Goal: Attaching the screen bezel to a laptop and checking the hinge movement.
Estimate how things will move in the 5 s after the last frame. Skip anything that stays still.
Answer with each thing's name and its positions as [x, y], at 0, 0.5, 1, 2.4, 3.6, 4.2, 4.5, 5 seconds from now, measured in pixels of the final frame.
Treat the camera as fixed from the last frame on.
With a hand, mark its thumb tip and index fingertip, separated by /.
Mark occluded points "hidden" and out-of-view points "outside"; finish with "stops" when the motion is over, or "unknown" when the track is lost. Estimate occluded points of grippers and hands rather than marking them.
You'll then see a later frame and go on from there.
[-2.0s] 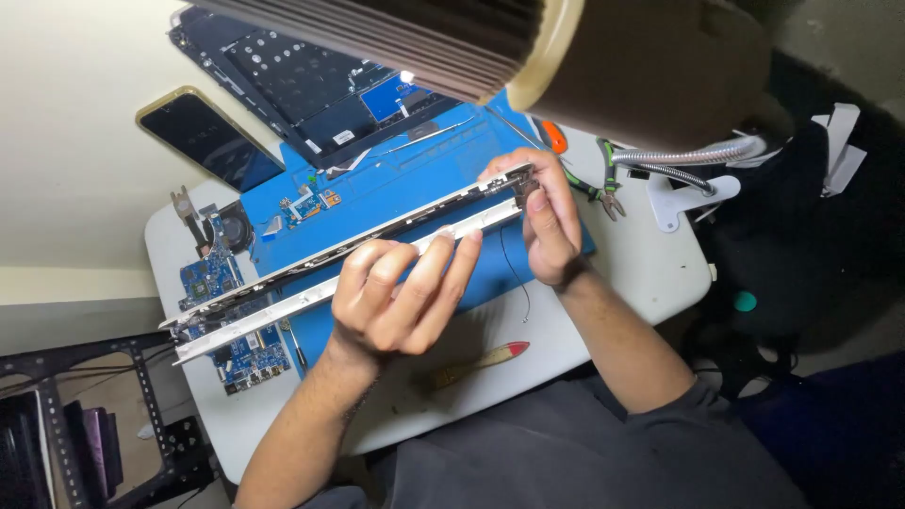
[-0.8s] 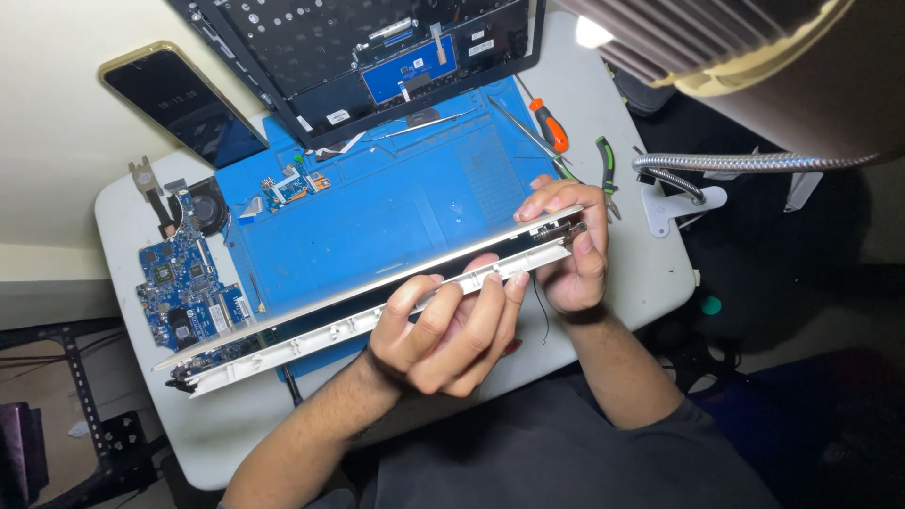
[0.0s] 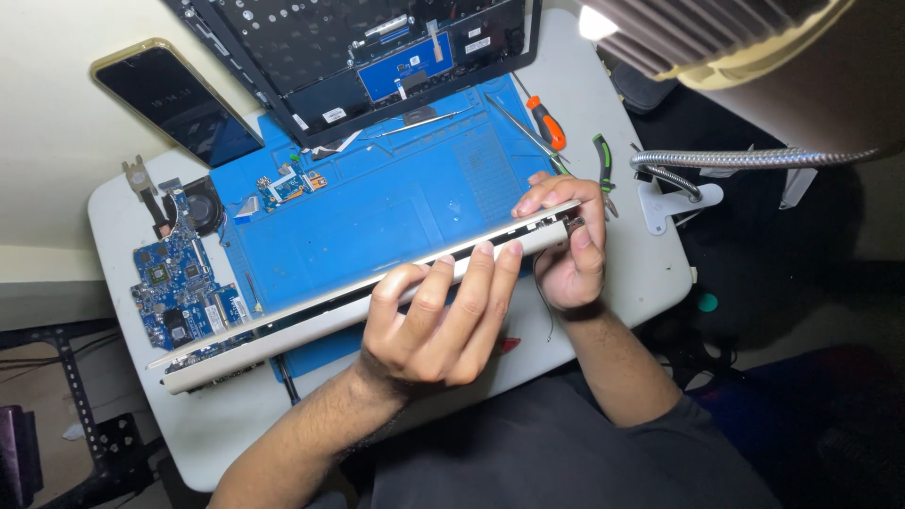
silver laptop screen assembly: [365, 288] [364, 289] [361, 283] [361, 274] stops
long silver hinge cover strip: [365, 310] [371, 307] [364, 304] [360, 290] [356, 290] [361, 288] [364, 295] [353, 293]
left hand: [500, 275]/[508, 251] [501, 274]/[510, 250] [499, 263]/[511, 245] [495, 259]/[508, 234] [490, 252]/[504, 231] [492, 262]/[507, 236] [496, 266]/[510, 243] [466, 254]/[482, 241]
right hand: [585, 231]/[547, 214] [585, 232]/[546, 214] [566, 235]/[543, 210] [572, 219]/[544, 203] [568, 219]/[540, 201] [571, 218]/[541, 203] [582, 209]/[542, 198] [557, 206]/[532, 197]

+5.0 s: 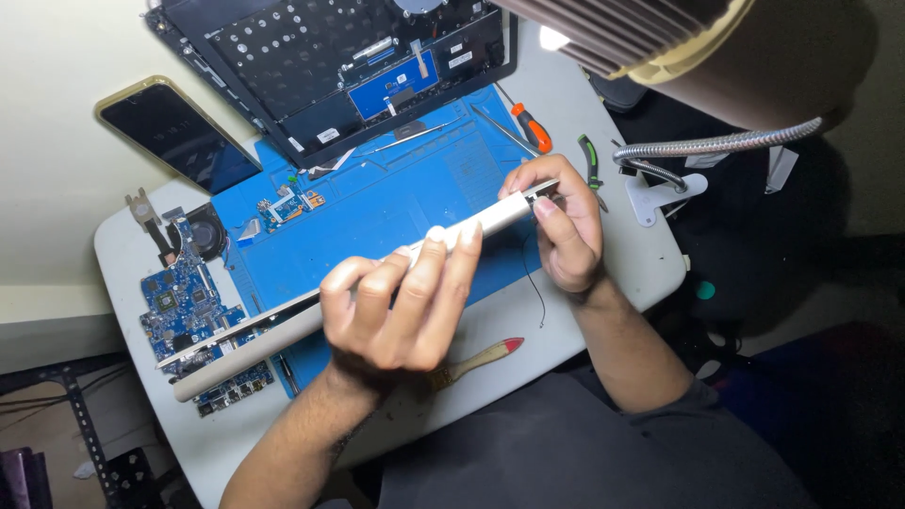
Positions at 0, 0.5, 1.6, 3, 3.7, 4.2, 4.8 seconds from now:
silver laptop screen assembly: [361, 280] [354, 276] [350, 272] [350, 252] [340, 253] [346, 263] [339, 269]
long silver hinge cover strip: [353, 294] [344, 290] [364, 302] [413, 334] [346, 288] [352, 255] [347, 250]
left hand: [456, 250]/[471, 238] [443, 213]/[455, 206] [471, 234]/[482, 220] [469, 311]/[484, 281] [454, 218]/[471, 199] [458, 192]/[482, 183] [453, 187]/[477, 179]
right hand: [541, 203]/[517, 196] [538, 199]/[522, 186] [556, 190]/[518, 184] [549, 160]/[503, 155] [545, 159]/[504, 157] [541, 166]/[503, 159] [536, 166]/[504, 159]

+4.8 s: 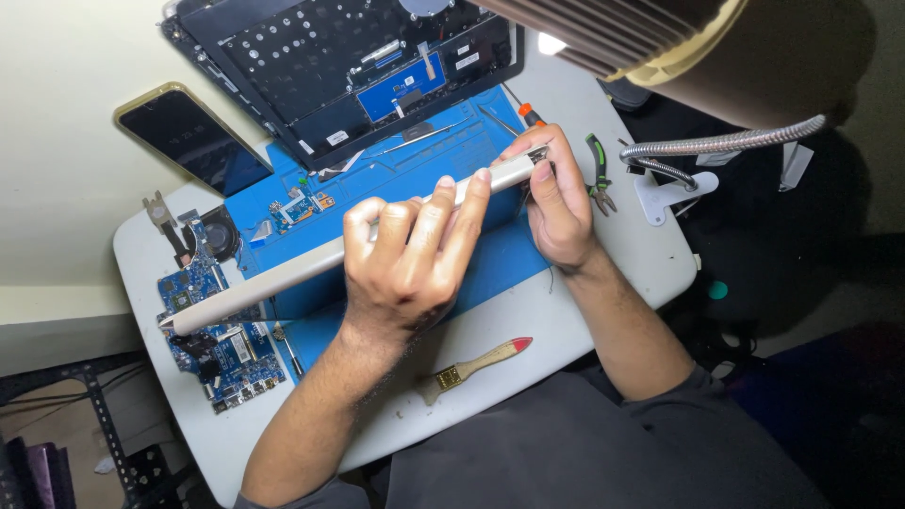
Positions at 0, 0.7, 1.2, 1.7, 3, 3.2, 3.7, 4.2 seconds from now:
silver laptop screen assembly: [346, 266] [349, 261] [370, 255] [372, 256] [377, 254] [403, 247] [375, 290] [391, 292]
long silver hinge cover strip: [353, 246] [362, 247] [365, 246] [369, 242] [364, 243] [372, 240] [379, 272] [397, 283]
left hand: [457, 184]/[480, 175] [474, 187]/[485, 172] [469, 191]/[485, 178] [464, 188]/[484, 178] [427, 225]/[440, 196] [318, 288]/[294, 266] [210, 360]/[169, 356] [217, 374]/[168, 378]
right hand: [540, 162]/[508, 156] [557, 155]/[508, 154] [555, 158]/[509, 159] [556, 152]/[507, 156] [537, 165]/[520, 156] [535, 168]/[528, 155] [551, 194]/[542, 177] [574, 209]/[561, 184]

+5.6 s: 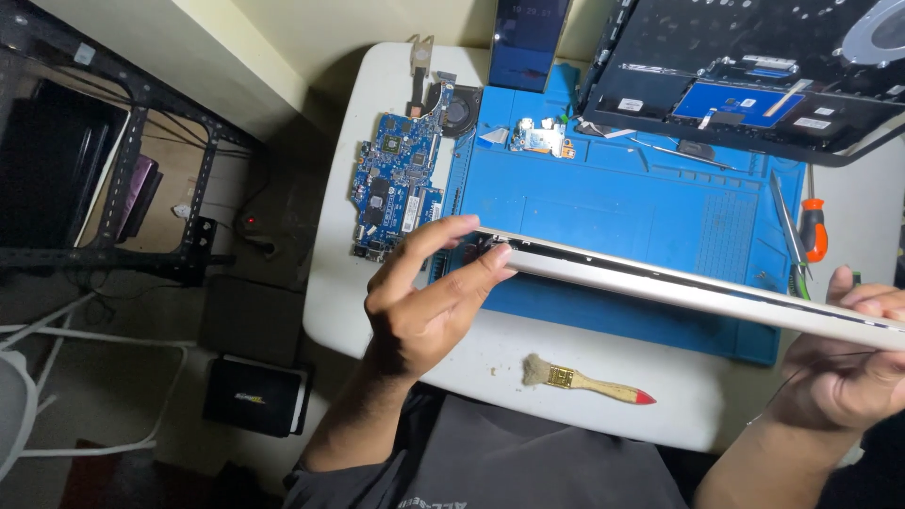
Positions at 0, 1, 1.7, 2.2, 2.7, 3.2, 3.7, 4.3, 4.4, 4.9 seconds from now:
silver laptop screen assembly: [679, 300] [683, 253] [629, 282] [643, 278] [660, 298] [665, 305] [679, 302] [685, 300] [685, 301] [685, 290]
long silver hinge cover strip: [700, 298] [721, 237] [739, 241] [674, 267] [681, 283] [684, 296] [686, 295] [687, 305] stops
left hand: [510, 260]/[504, 249] [502, 268]/[459, 257] [471, 261]/[432, 228] [484, 249]/[473, 229] [476, 237]/[476, 225] [502, 267]/[478, 248] [502, 262]/[480, 247] [500, 269]/[482, 253] [501, 271]/[483, 252] [506, 274]/[483, 253]
right hand: [903, 351]/[875, 318] outside/[872, 265] [897, 329]/[869, 287] outside/[889, 308] outside outside/[900, 333] [904, 358]/outside [863, 362]/outside [865, 366]/outside [878, 369]/outside

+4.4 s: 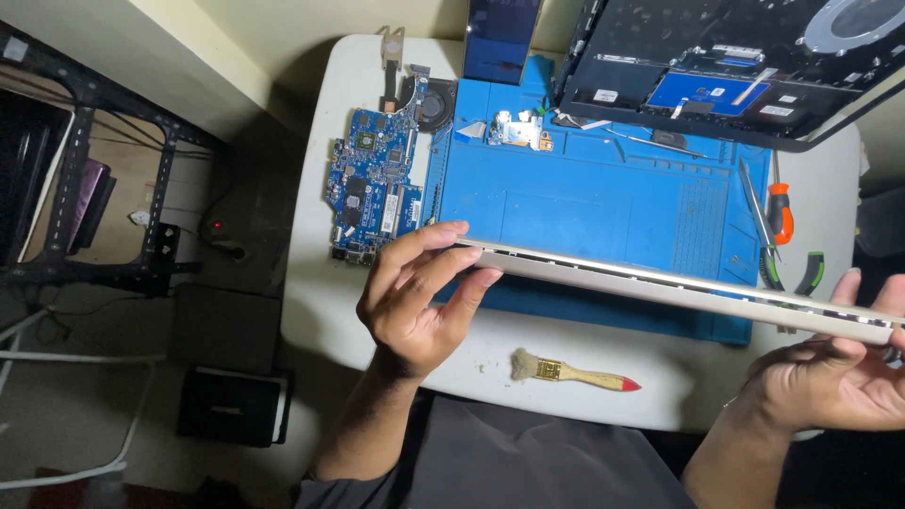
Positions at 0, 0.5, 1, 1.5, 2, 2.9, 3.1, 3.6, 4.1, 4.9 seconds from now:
silver laptop screen assembly: [676, 290] [675, 278] [673, 277] [674, 276] [679, 278] [694, 281] [694, 285] [670, 280] stops
long silver hinge cover strip: [679, 294] [677, 294] [680, 293] [681, 291] [684, 296] [684, 305] [687, 307] [665, 301] [694, 306] [700, 302]
left hand: [492, 269]/[473, 250] [497, 271]/[473, 251] [499, 274]/[474, 254] [501, 271]/[480, 256] [499, 277]/[484, 262] [497, 288]/[479, 255] [498, 286]/[498, 259] [591, 314]/[569, 258] [832, 331]/[852, 321] [841, 321]/[852, 320]
right hand: [845, 344]/[888, 334] [855, 345]/[889, 320] [865, 342]/[896, 291] [882, 323]/[865, 311] [892, 344]/[867, 319] [899, 361]/outside outside/[862, 309] [897, 354]/[860, 305] [890, 354]/[888, 323] [885, 348]/[894, 330]

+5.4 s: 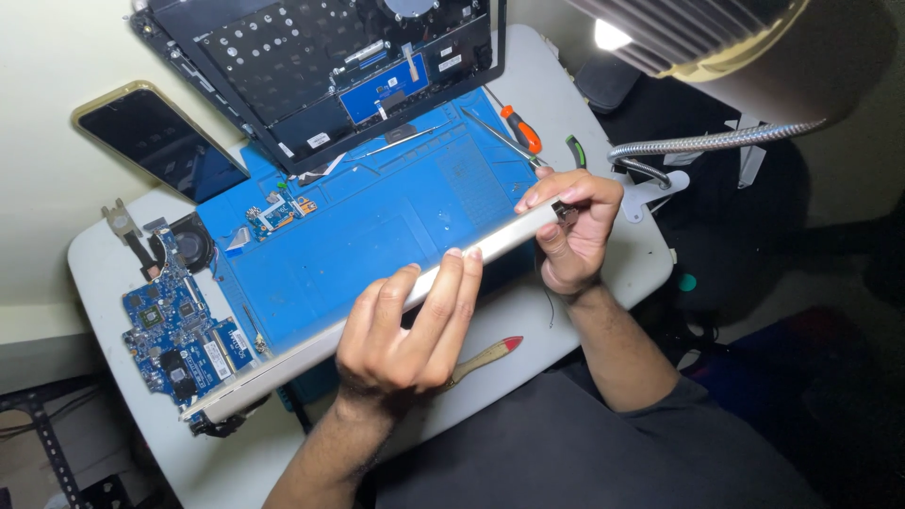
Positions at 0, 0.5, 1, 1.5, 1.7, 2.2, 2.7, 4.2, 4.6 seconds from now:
silver laptop screen assembly: [379, 301] [391, 301] [390, 317] [365, 337] [368, 332] [360, 295] [373, 262] [405, 238] [433, 224]
long silver hinge cover strip: [382, 312] [383, 294] [382, 302] [362, 309] [364, 300] [359, 276] [356, 256] [357, 310] [349, 311]
left hand: [464, 260]/[471, 254] [379, 310]/[370, 265] [355, 340]/[342, 298] [236, 410]/[191, 392] [230, 391]/[185, 389] [228, 364]/[191, 360] [339, 270]/[354, 261] [395, 298]/[397, 274] [382, 315]/[384, 295]
right hand: [546, 224]/[568, 200] [543, 214]/[546, 201] [432, 278]/[415, 243] [440, 281]/[428, 243] [444, 262]/[431, 231] [486, 241]/[512, 182] [532, 185]/[530, 133] [596, 220]/[551, 180] [596, 209]/[568, 167]

